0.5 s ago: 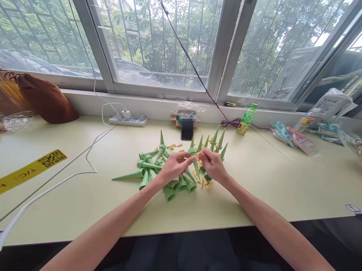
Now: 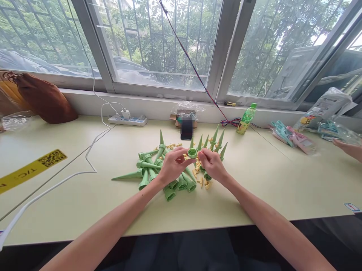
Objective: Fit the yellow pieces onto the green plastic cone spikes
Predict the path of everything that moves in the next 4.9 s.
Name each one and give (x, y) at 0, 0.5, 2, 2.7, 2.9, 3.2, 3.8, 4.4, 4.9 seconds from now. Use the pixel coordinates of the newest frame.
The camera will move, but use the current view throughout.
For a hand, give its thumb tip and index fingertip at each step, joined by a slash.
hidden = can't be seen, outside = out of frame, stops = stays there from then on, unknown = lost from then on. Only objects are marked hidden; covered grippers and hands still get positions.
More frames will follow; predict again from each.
left hand: (196, 160)/(194, 157) (194, 158)/(192, 153) (189, 148)/(192, 160) (193, 154)/(193, 160) (195, 156)/(194, 160) (196, 160)/(194, 157) (194, 160)/(195, 154) (191, 149)/(194, 166) (194, 156)/(191, 167)

